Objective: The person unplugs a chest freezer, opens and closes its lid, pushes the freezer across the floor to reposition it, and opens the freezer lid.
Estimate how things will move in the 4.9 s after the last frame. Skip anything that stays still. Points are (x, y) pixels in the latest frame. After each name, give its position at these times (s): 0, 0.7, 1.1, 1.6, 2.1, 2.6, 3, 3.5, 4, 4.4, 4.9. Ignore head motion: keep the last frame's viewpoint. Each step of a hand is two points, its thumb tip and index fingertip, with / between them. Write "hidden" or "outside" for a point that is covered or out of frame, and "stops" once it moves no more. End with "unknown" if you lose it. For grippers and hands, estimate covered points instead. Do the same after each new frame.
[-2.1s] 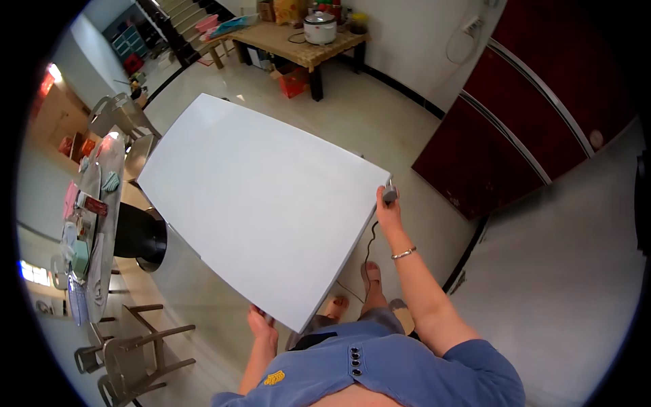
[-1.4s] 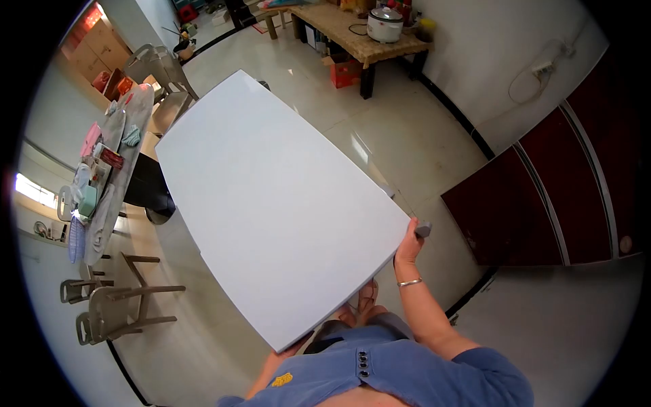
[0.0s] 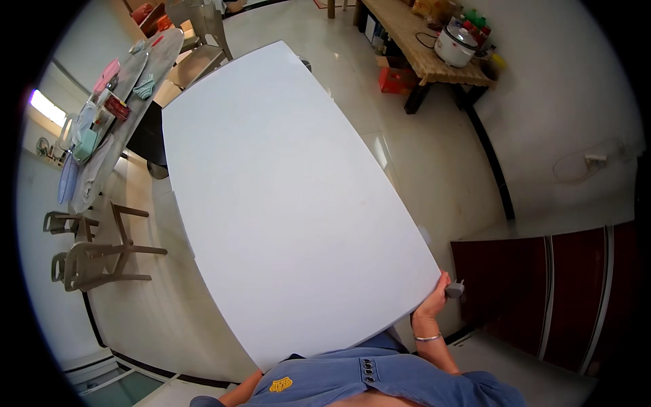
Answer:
white chest freezer: (290, 209) (292, 158) (281, 136) (275, 117) (276, 107) (276, 106) (282, 105) (303, 100) (303, 91) (310, 80) (329, 81)
gray power cord with plug: (455, 290) (461, 213) (446, 182) (434, 155) (437, 133) (437, 126) (442, 122) (448, 89) (425, 125) (403, 141) (405, 137)
right hand: (446, 271)/(437, 269) (450, 197)/(439, 198) (434, 167)/(423, 169) (423, 140)/(411, 144) (423, 122)/(415, 128) (423, 118)/(416, 126) (429, 112)/(426, 123) (435, 82)/(434, 95) (411, 116)/(413, 119) (396, 130)/(410, 131) (400, 129)/(417, 125)

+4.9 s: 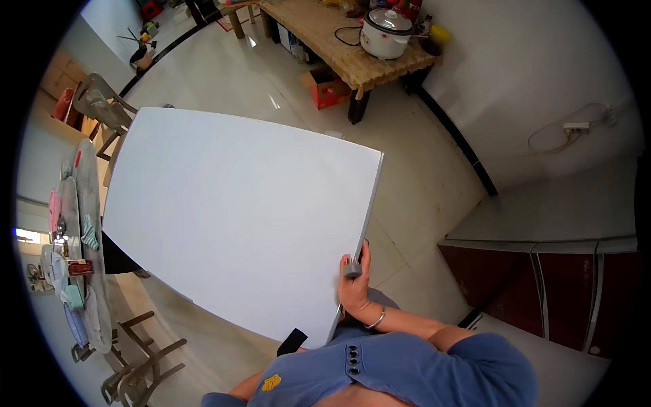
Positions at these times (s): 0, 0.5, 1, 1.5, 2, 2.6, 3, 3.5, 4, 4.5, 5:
white chest freezer: (244, 214) (244, 190) (248, 183) (259, 177) (257, 185) (266, 191) (268, 172) (262, 164) (260, 155) (259, 141) (262, 137)
gray power cord with plug: (352, 270) (377, 201) (385, 179) (390, 180) (398, 178) (403, 164) (394, 113) (389, 94) (402, 111) (417, 169) (416, 168)
left hand: (285, 305)/(305, 302) (333, 267)/(355, 261) (335, 273)/(349, 276) (195, 257)/(198, 255) (169, 245)/(168, 251) (173, 238)/(172, 246) (180, 214)/(177, 223) (187, 200)/(187, 213) (188, 214)/(188, 228) (154, 270)/(155, 264) (212, 237)/(204, 216)
right hand: (343, 260)/(362, 242) (369, 191)/(380, 178) (373, 174)/(384, 163) (376, 170)/(378, 182) (382, 172)/(378, 181) (385, 156)/(382, 166) (378, 108)/(384, 116) (373, 86)/(379, 100) (384, 108)/(387, 117) (400, 160)/(401, 166) (404, 158)/(402, 168)

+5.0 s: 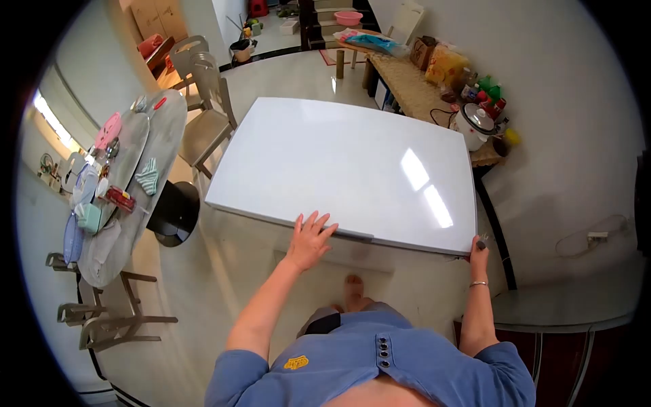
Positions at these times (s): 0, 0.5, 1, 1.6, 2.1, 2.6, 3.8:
white chest freezer: (348, 178) (341, 185) (349, 172) (353, 169) (357, 168) (363, 177) (363, 177)
gray power cord with plug: (481, 244) (502, 230) (534, 203) (475, 237) (480, 249) (529, 267) (492, 163)
left hand: (328, 244)/(333, 224) (329, 215)/(336, 196) (359, 52)/(348, 46) outside outside outside (505, 177)/(503, 189)
right hand: (476, 235)/(470, 242) (494, 221)/(491, 233) (526, 189)/(514, 196) (472, 224)/(466, 234) (476, 237)/(474, 253) (526, 251)/(511, 260) (501, 212)/(493, 212)

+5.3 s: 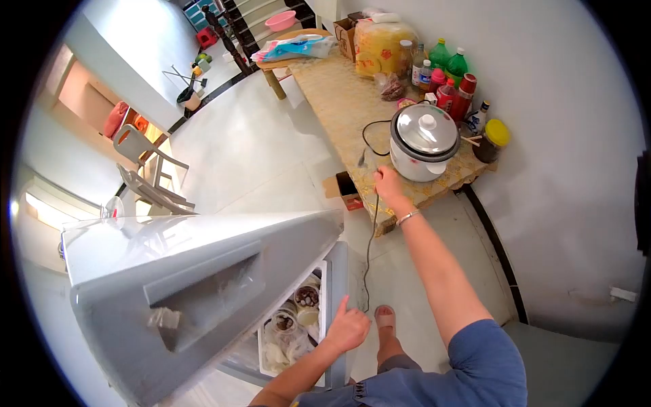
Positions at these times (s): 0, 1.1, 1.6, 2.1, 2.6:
left hand: (367, 323)/(362, 324) (360, 354)/(360, 351) (277, 404)/(276, 401) outside outside
right hand: (376, 173)/(376, 173) (397, 324)/(397, 325) (364, 372)/(371, 374) (333, 406)/(335, 406) (242, 401)/(245, 401)

